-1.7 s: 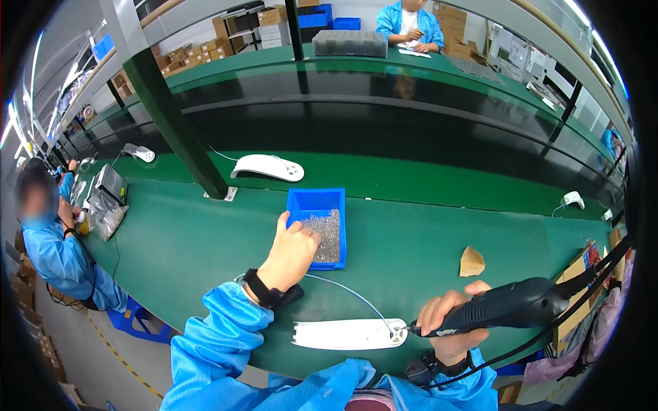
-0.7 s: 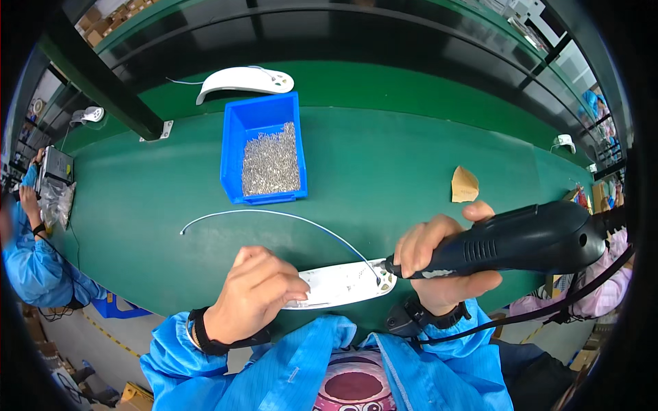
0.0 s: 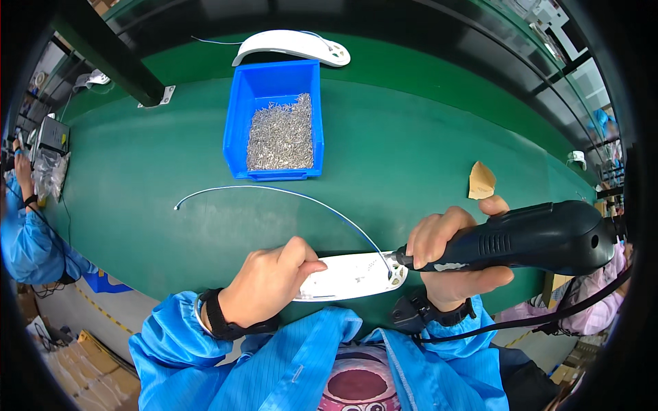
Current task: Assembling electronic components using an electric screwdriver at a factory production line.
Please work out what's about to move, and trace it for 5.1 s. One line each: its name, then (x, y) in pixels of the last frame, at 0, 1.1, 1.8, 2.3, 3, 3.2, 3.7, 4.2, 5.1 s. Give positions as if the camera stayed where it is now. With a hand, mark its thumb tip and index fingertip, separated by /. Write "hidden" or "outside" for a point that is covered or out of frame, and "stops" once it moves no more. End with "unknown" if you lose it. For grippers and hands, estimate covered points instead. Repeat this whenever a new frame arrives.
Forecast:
black electric screwdriver: (514, 240) (560, 250) (551, 292) (533, 269) (526, 278) (526, 282) (520, 279) (530, 281) (547, 285)
white plastic housing with wire: (347, 275) (394, 258) (399, 260) (399, 260) (393, 261) (394, 260) (392, 258) (389, 260) (400, 258)
left hand: (316, 266)/(305, 258) (381, 251)/(377, 241) (406, 270)/(414, 242) (264, 147)/(265, 145) (371, 249)/(371, 239) (371, 248)/(371, 238) (374, 248)/(372, 238) (378, 249)/(382, 242) (407, 294)/(422, 227)
right hand: (518, 287)/(484, 186) (579, 288)/(568, 183) (543, 340)/(552, 240) (526, 310)/(510, 219) (518, 319)/(513, 228) (492, 332)/(513, 233) (512, 328)/(513, 231) (473, 331)/(502, 245) (533, 326)/(531, 244)

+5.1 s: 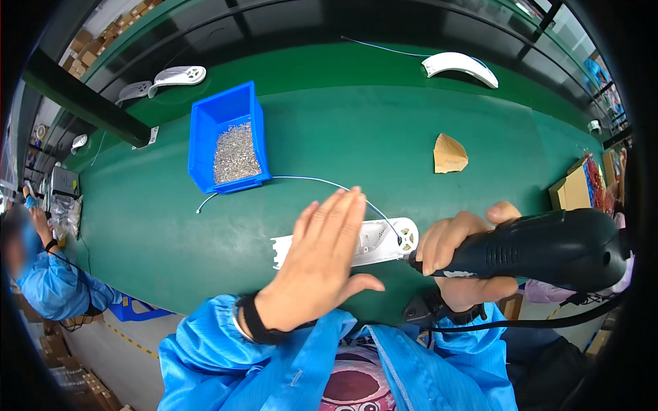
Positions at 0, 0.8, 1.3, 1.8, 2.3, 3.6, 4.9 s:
black electric screwdriver: (524, 251) (502, 250) (522, 243) (543, 224) (541, 216) (533, 213) (528, 187)
white plastic housing with wire: (355, 244) (352, 243) (346, 241) (334, 22) (419, 36) stops
white plastic housing with wire: (178, 76) (178, 76) (178, 76) (178, 76) (223, 55) (293, 269) (293, 269)
white plastic housing with wire: (134, 90) (134, 90) (134, 90) (134, 90) (134, 90) (134, 90) (309, 231)
left hand: (375, 281)/(368, 208) (364, 270)/(358, 224) (365, 263)/(364, 214) (361, 34)/(362, 18) (272, 57)/(275, 52) (212, 80)/(209, 42) (304, 235)/(314, 182)
right hand: (513, 308)/(491, 203) (501, 293)/(473, 196) (496, 292)/(487, 196) (539, 264)/(515, 183) (537, 256)/(515, 165) (528, 252)/(506, 175) (535, 218)/(508, 129)

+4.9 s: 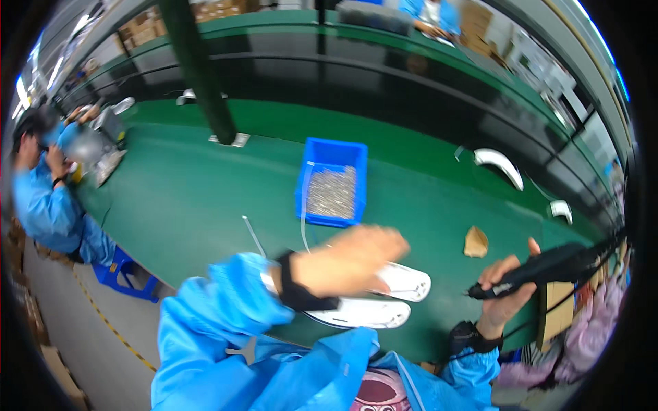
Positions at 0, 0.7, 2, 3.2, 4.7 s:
black electric screwdriver: (535, 272) (513, 238) (487, 259) (457, 211) (439, 193)
white plastic housing with wire: (386, 277) (354, 250) (354, 250) (354, 250) (352, 235)
left hand: (381, 280)/(402, 242) (327, 195)/(327, 194) (384, 291)/(386, 284) (296, 177)/(298, 177) (335, 236)/(339, 232)
right hand: (537, 288)/(531, 238) (485, 246)/(494, 214) (508, 292)/(490, 224) (461, 225)/(443, 187) (428, 205)/(417, 183)

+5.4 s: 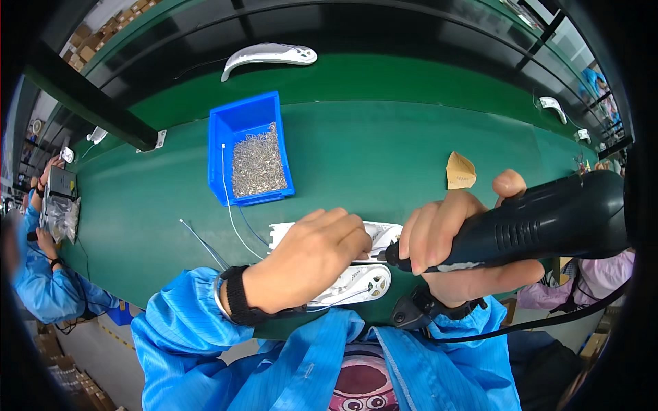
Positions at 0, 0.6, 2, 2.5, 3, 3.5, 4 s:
black electric screwdriver: (514, 228) (505, 241) (463, 227) (491, 229) (505, 253) (484, 228) (484, 226)
white plastic housing with wire: (344, 239) (339, 237) (336, 235) (338, 223) stops
left hand: (353, 256)/(357, 248) (351, 256)/(352, 247) (317, 233)/(320, 227) (345, 254)/(345, 243) (361, 261)/(367, 238) (317, 218)/(311, 214) (315, 218)/(313, 213)
right hand: (545, 289)/(491, 163) (505, 297)/(468, 184) (434, 271)/(405, 187) (502, 285)/(453, 170) (483, 322)/(476, 208) (473, 265)/(439, 184) (482, 270)/(446, 186)

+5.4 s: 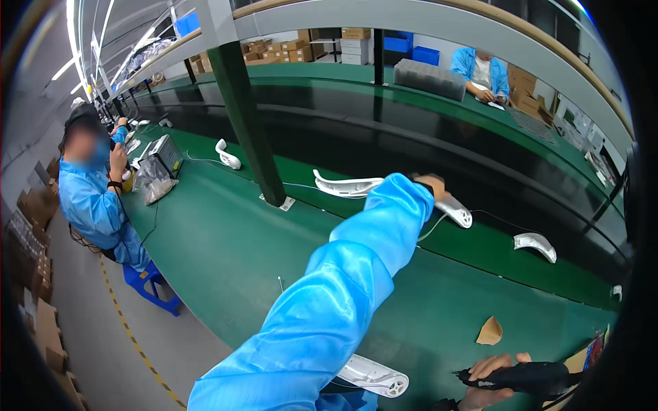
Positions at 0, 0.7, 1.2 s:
white plastic housing with wire: (444, 202) (471, 223) (471, 223)
white plastic housing with wire: (352, 186) (382, 141) (387, 347)
left hand: (445, 196)/(439, 184) (356, 148)/(369, 135) (381, 344)/(395, 336)
right hand: (512, 400)/(522, 347) (517, 397)/(530, 344) (523, 394)/(536, 334)

